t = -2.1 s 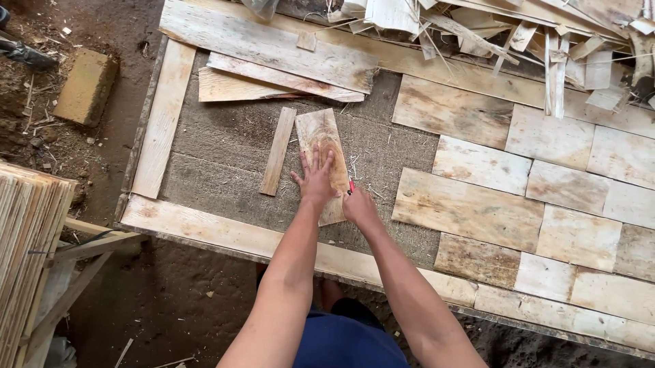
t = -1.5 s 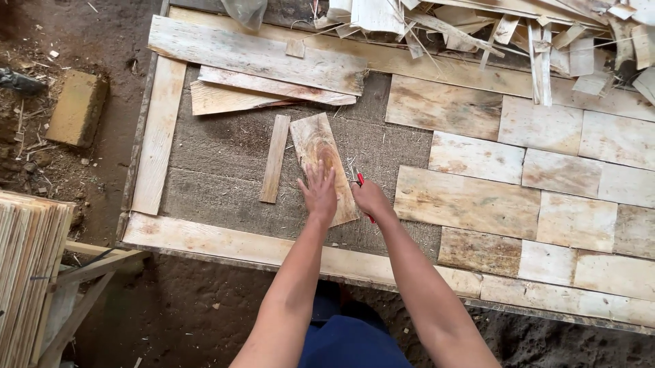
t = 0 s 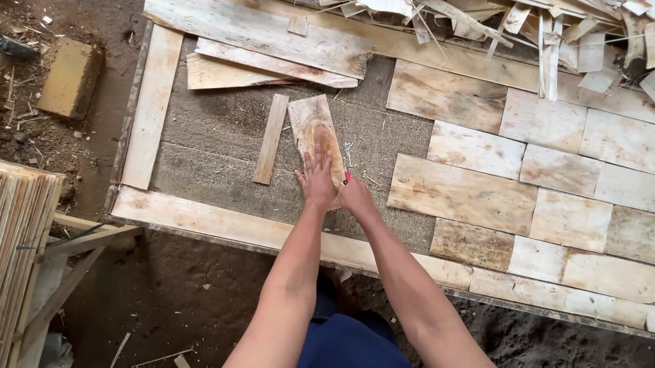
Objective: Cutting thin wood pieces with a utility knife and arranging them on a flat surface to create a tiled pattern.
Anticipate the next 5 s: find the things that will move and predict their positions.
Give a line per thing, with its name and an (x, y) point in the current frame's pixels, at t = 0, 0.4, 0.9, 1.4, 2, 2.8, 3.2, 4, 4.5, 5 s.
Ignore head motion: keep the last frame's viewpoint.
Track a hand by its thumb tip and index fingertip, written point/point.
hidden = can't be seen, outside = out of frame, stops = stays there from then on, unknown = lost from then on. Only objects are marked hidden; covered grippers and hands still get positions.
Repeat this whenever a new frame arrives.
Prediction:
thin wood piece with dark knot: (319, 153) (319, 152) (320, 153) (321, 152) (321, 151) (322, 151) (318, 152) (318, 155) (319, 155) (333, 132)
red utility knife: (347, 179) (350, 188) (353, 199) (354, 202) (355, 209) (368, 226) (357, 207) (362, 197) (363, 203) (373, 179)
left hand: (341, 187)/(329, 155) (339, 193)/(330, 156) (340, 192)/(330, 154) (341, 192)/(330, 153) (341, 190)/(330, 152) (342, 190)/(330, 152) (337, 201)/(330, 178) (327, 151)/(330, 129) (288, 165)/(310, 149) (316, 132)/(316, 124)
right hand: (337, 187)/(347, 191) (341, 197)/(350, 200) (345, 206)/(355, 209) (347, 209)/(355, 212) (349, 216)/(356, 220) (358, 232)/(361, 241) (344, 216)/(353, 221) (348, 204)/(352, 208) (350, 199)/(351, 198) (356, 171)/(362, 172)

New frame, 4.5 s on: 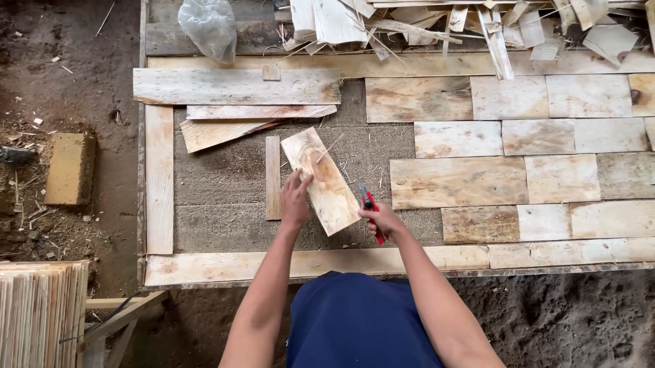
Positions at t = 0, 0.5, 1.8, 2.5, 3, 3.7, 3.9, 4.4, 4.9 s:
thin wood piece with dark knot: (321, 181) (328, 158) (329, 180) (329, 182) (330, 181) (332, 186) (330, 190) (332, 197) (350, 204)
red utility knife: (372, 214) (375, 191) (336, 141) (339, 153) (344, 168) (357, 166) (354, 174) (364, 177) (392, 190)
left hand: (296, 198)/(312, 178) (314, 163)/(312, 155) (338, 182)/(328, 154) (337, 183)/(329, 155) (338, 183)/(329, 154) (338, 184)/(326, 162) (333, 185)/(325, 166) (326, 190)/(315, 178) (348, 192)/(342, 179)
right hand: (359, 213)/(360, 212) (358, 187)/(364, 187) (327, 148)/(338, 151) (327, 162)/(338, 166) (338, 177)/(347, 179) (340, 173)/(349, 171) (342, 175)/(346, 173) (350, 172)/(352, 174) (379, 187)/(382, 187)

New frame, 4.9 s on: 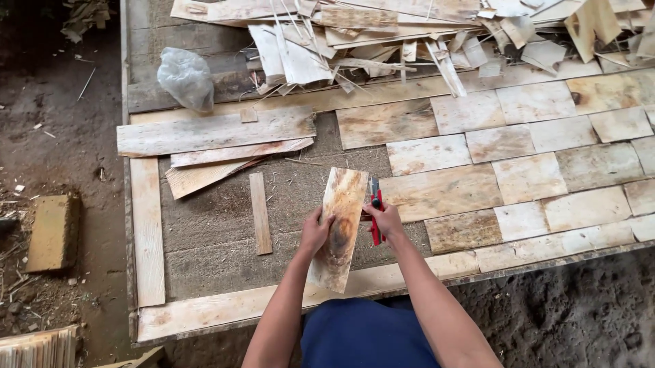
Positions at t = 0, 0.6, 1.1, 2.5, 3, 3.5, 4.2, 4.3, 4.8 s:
thin wood piece with dark knot: (338, 228) (359, 225) (376, 209) (346, 182) (348, 181) (369, 195) (367, 228) (365, 229) (329, 215)
red utility knife: (376, 210) (399, 193) (428, 188) (420, 190) (402, 206) (415, 197) (404, 199) (401, 200) (394, 208)
thin wood sliver: (304, 162) (304, 162) (302, 163) (311, 142) stops
left hand: (334, 217)/(327, 205) (356, 212)/(349, 205) (313, 167)/(313, 161) (293, 184)/(291, 179) (290, 192)/(293, 191) (319, 208)/(305, 199) (357, 212)/(346, 208) (354, 214)/(342, 209) (324, 210)/(309, 209)
right hand: (363, 208)/(366, 208) (387, 186)/(389, 190) (414, 178)/(416, 182) (407, 181)/(411, 182) (384, 195)/(387, 193) (398, 192)/(402, 192) (388, 199)/(389, 199) (384, 200)/(385, 199) (384, 203)/(382, 204)

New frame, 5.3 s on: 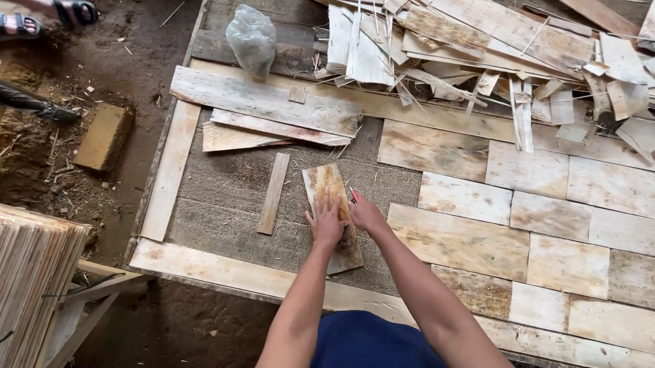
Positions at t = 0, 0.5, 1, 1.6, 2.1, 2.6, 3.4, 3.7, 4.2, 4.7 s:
red utility knife: (354, 198) (347, 196) (347, 202) (349, 207) (352, 203) (346, 198) (349, 198) (345, 198) (354, 226) (372, 264)
right hand: (347, 203)/(355, 204) (339, 202)/(350, 204) (340, 209)/(350, 210) (342, 216)/(352, 217) (344, 208)/(354, 210) (337, 204)/(348, 206) (343, 207)/(352, 208) (335, 207)/(346, 209) (347, 235)/(357, 237) (364, 267)/(368, 275)

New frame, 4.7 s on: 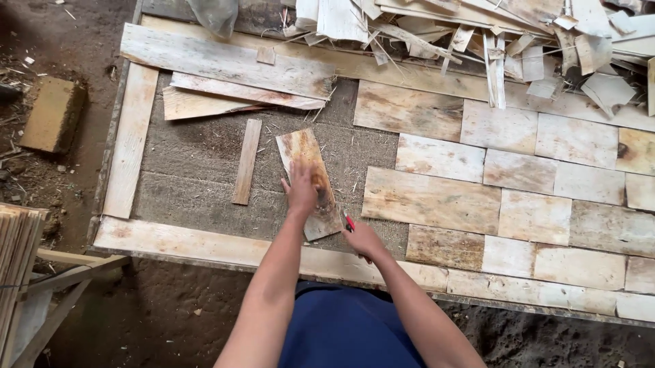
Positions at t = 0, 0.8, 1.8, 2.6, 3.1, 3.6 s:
thin wood piece with dark knot: (310, 184) (310, 185) (349, 162) (343, 142) (346, 141) (346, 138)
red utility knife: (352, 228) (367, 207) (407, 187) (409, 162) stops
left hand: (315, 187)/(313, 162) (288, 186)/(291, 183) (302, 166)/(291, 150) (302, 150)/(289, 133) (306, 149)/(293, 131) (303, 148)/(292, 126)
right hand: (344, 232)/(349, 239) (351, 201)/(355, 204) (390, 175)/(401, 180) (397, 161)/(400, 159) (399, 161)/(400, 157) (398, 155)/(401, 157)

